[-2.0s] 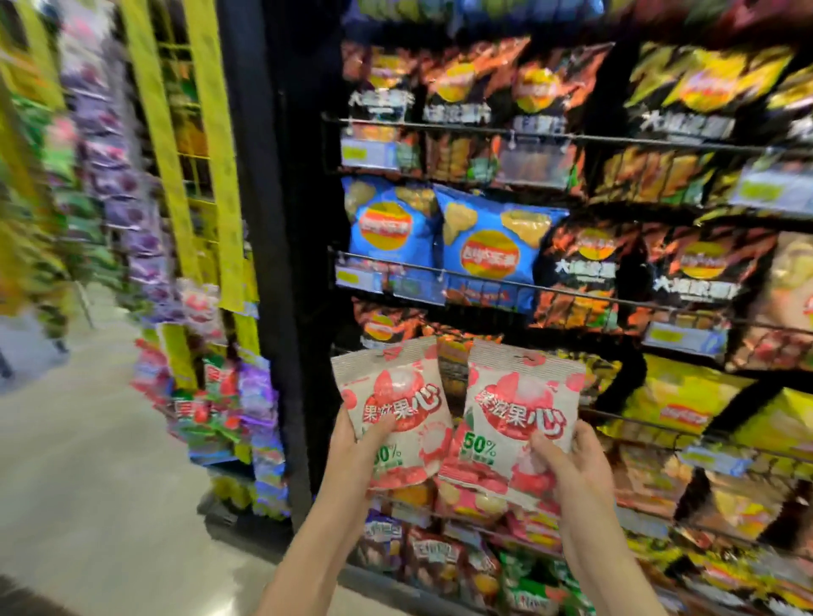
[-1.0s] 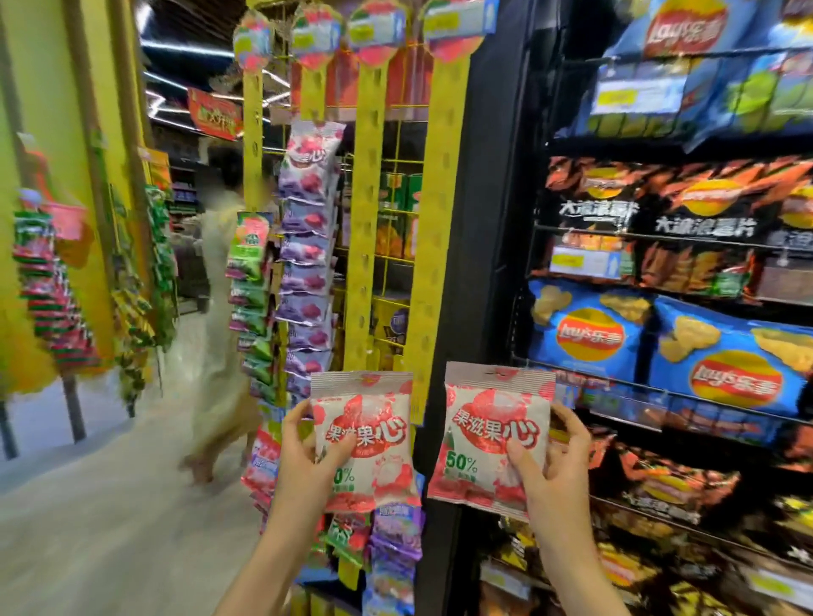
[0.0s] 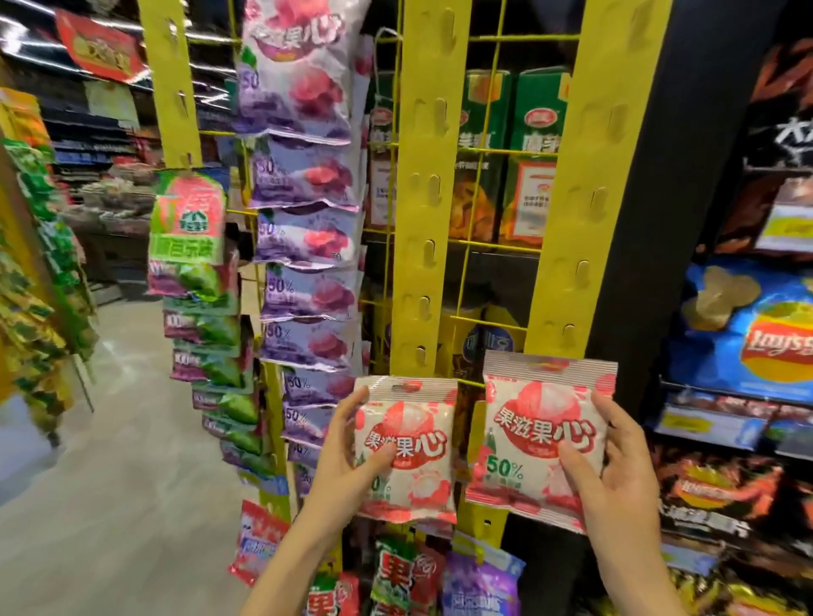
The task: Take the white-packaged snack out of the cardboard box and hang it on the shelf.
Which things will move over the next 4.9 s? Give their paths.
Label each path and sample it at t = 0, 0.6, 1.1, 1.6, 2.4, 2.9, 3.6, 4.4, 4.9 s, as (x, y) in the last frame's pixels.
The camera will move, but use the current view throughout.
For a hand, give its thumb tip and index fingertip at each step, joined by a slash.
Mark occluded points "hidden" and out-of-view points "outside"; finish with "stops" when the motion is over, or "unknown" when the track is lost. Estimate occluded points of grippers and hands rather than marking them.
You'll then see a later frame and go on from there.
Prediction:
white and pink candy bag: (405, 448) (362, 433) (365, 449) (367, 465) (277, 511) stops
white and pink candy bag: (541, 438) (531, 457) (531, 468) (537, 473) (482, 442) (433, 417) (434, 436) (412, 421) (412, 421)
left hand: (405, 436)/(372, 387) (408, 435)/(387, 390) (405, 450)/(381, 398) (419, 408)/(397, 366) (412, 314)/(422, 308) (411, 293)/(420, 264) (410, 304)/(412, 263) (518, 473)/(528, 435) outside/(785, 613)
right hand: (554, 435)/(585, 397) (543, 457)/(575, 419) (549, 471)/(577, 430) (553, 476)/(584, 433) (491, 441)/(519, 399) (442, 415)/(471, 364) (442, 435)/(478, 381) (652, 509)/(687, 480) outside

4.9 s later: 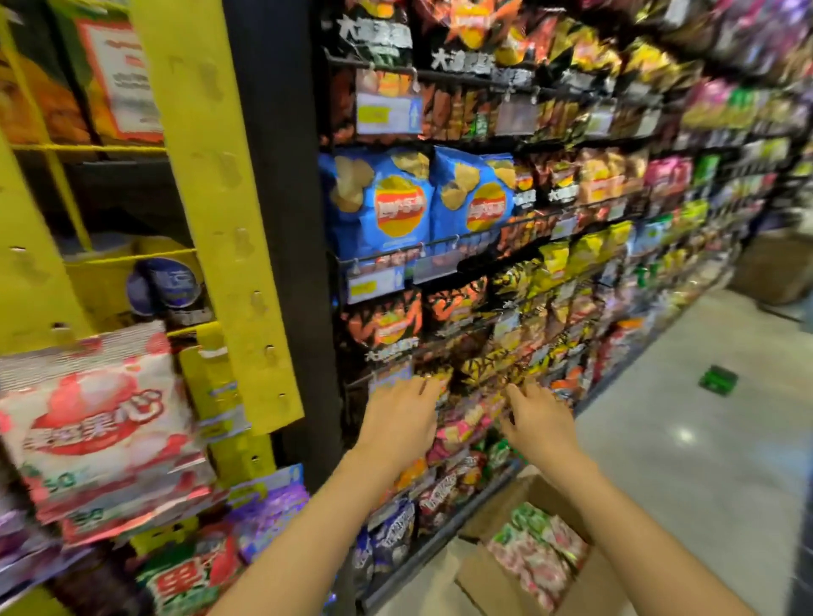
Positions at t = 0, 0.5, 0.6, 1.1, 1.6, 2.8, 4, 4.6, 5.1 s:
white and pink candy bag: hidden hidden hidden hidden hidden (499, 557) (511, 530) (550, 415) (587, 343)
white and pink candy bag: hidden hidden hidden hidden hidden (530, 554) (552, 521) (592, 394) (624, 315)
left hand: (436, 398)/(441, 369) (517, 411)/(513, 394) (527, 416)/(520, 399) (539, 425)/(533, 415) (533, 459)/(526, 446) (501, 558)/(489, 564) (515, 531)/(505, 529) (553, 406)/(523, 413) (601, 329)/(538, 338)
right hand: (499, 411)/(506, 384) (583, 434)/(579, 415) (588, 438)/(586, 421) (603, 449)/(596, 436) (585, 462)/(578, 448) (533, 557)/(541, 543) (557, 526)/(555, 517) (600, 401)/(595, 386) (633, 322)/(636, 287)

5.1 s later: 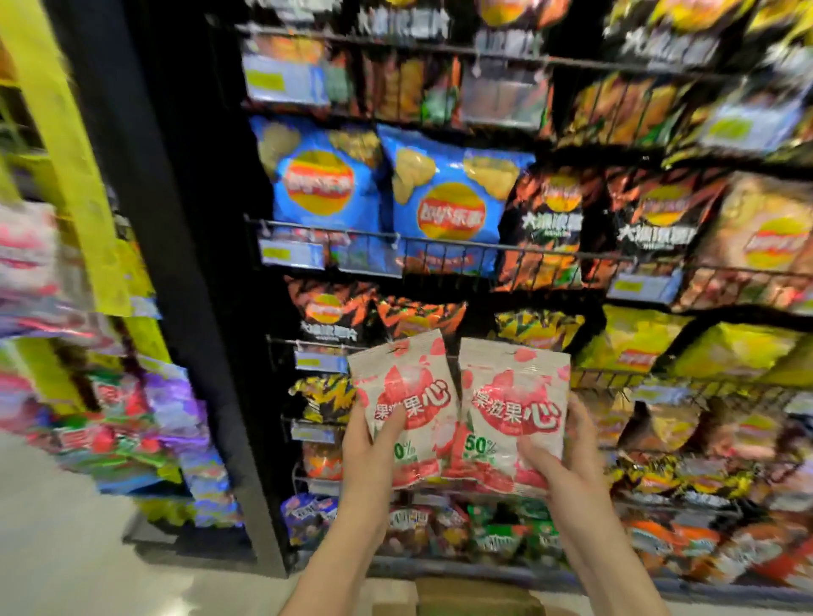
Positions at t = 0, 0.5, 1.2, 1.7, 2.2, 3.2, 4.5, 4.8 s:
white and pink candy bag: (406, 409) outside outside outside outside outside outside outside
white and pink candy bag: (511, 414) (306, 324) (103, 269) (135, 213) (127, 218) (107, 227) (35, 151) (61, 169)
left hand: (403, 395)/(367, 371) (64, 335)/(55, 300) outside outside outside outside outside outside
right hand: (518, 431)/(561, 386) (262, 348)/(323, 275) outside/(0, 208) (56, 198)/(56, 154) (19, 190)/(54, 160) (24, 209)/(7, 167) outside outside

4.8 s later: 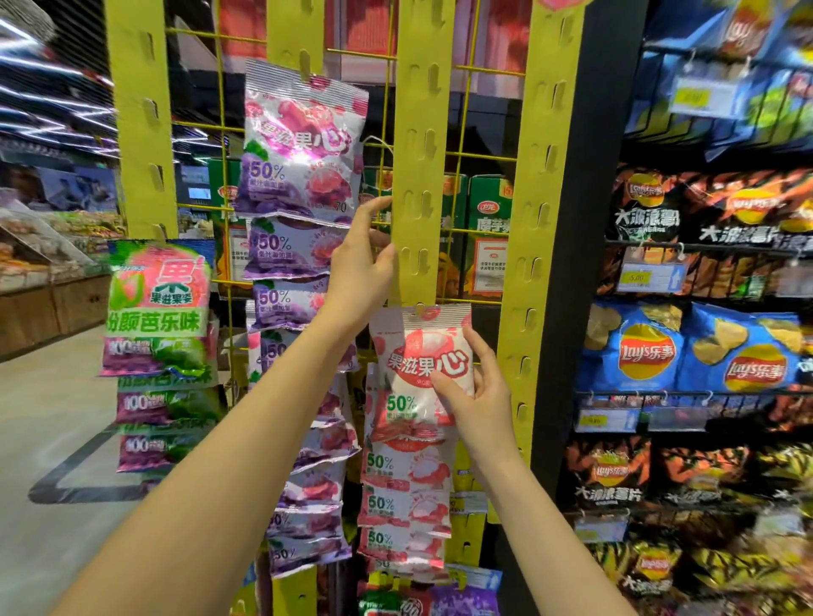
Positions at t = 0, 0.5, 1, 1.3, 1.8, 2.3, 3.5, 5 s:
white and pink candy bag: (423, 365) (421, 376) (398, 369) stops
left hand: (391, 240)/(391, 191) (394, 260)/(389, 213) (466, 349)/(475, 327) (569, 421)/(573, 404) outside outside outside outside
right hand: (431, 370)/(459, 325) (427, 380)/(453, 336) (568, 393)/(575, 362) (706, 460)/(713, 429) outside outside outside outside

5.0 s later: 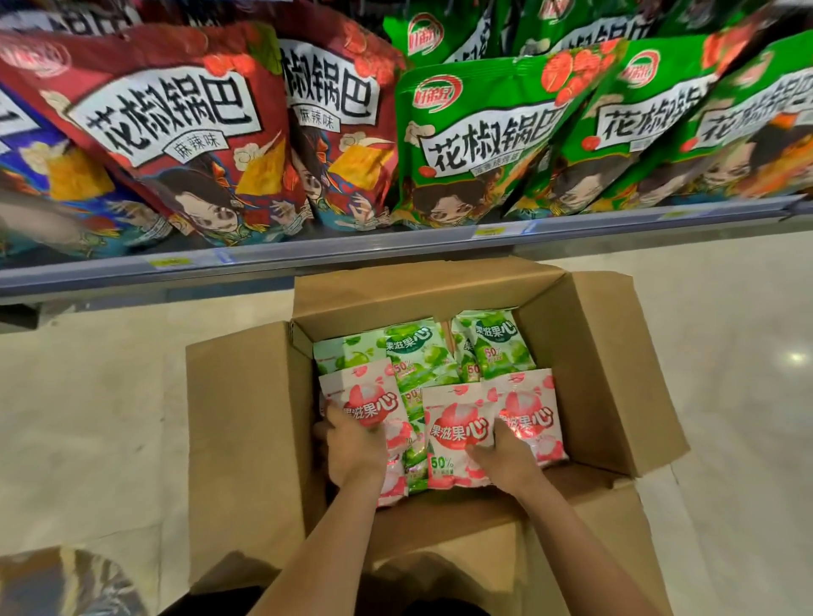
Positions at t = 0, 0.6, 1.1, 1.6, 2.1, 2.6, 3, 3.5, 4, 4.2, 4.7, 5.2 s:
white and pink candy bag: (366, 406) (368, 393) (361, 362) hidden hidden hidden hidden hidden hidden hidden hidden hidden
white and pink candy bag: (460, 433) (484, 412) (544, 376) hidden hidden hidden hidden hidden hidden hidden hidden hidden
left hand: (385, 420)/(335, 404) (385, 407)/(362, 395) (377, 378)/(349, 363) unknown
right hand: (467, 441)/(476, 424) (485, 420)/(505, 400) (548, 396)/(554, 368) unknown

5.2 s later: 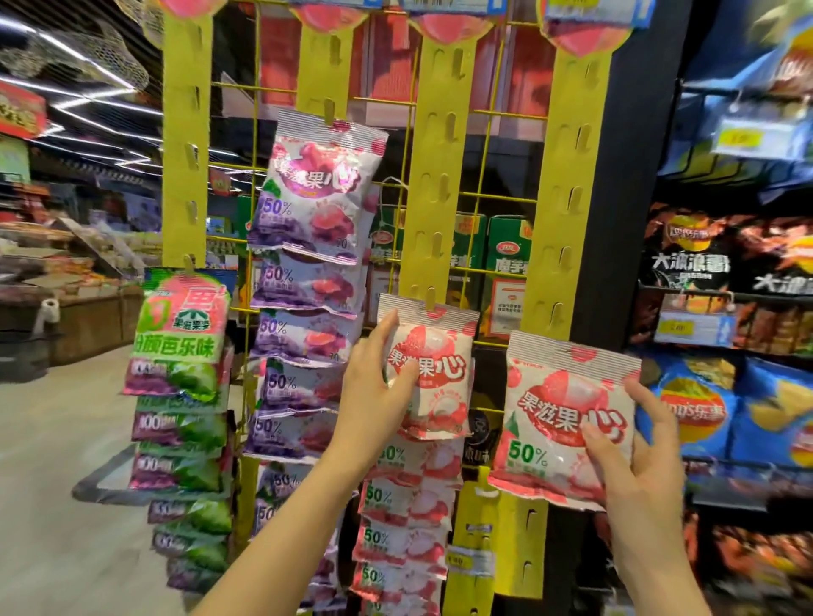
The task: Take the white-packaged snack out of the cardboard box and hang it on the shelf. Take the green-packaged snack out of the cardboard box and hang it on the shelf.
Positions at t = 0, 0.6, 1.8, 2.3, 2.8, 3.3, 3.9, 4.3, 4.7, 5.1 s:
white and pink candy bag: (427, 366) (433, 371) (420, 402) (420, 402) (420, 402) (420, 402) (420, 402) (420, 402) hidden hidden
white and pink candy bag: (565, 420) (534, 377) (442, 294) (444, 293) (440, 309) (437, 320) (429, 308) (429, 308) hidden hidden
left hand: (414, 355)/(397, 304) (422, 317)/(398, 268) (423, 181)/(424, 147) (417, 182)/(423, 144) (413, 183)/(418, 145) (415, 221)/(416, 184) (573, 448)/(574, 414) outside outside outside
right hand: (585, 417)/(622, 383) (551, 380)/(589, 342) (458, 283)/(483, 239) (452, 279)/(472, 226) (452, 296)/(465, 244) (456, 301)/(479, 264) (673, 456)/(689, 423) outside outside outside

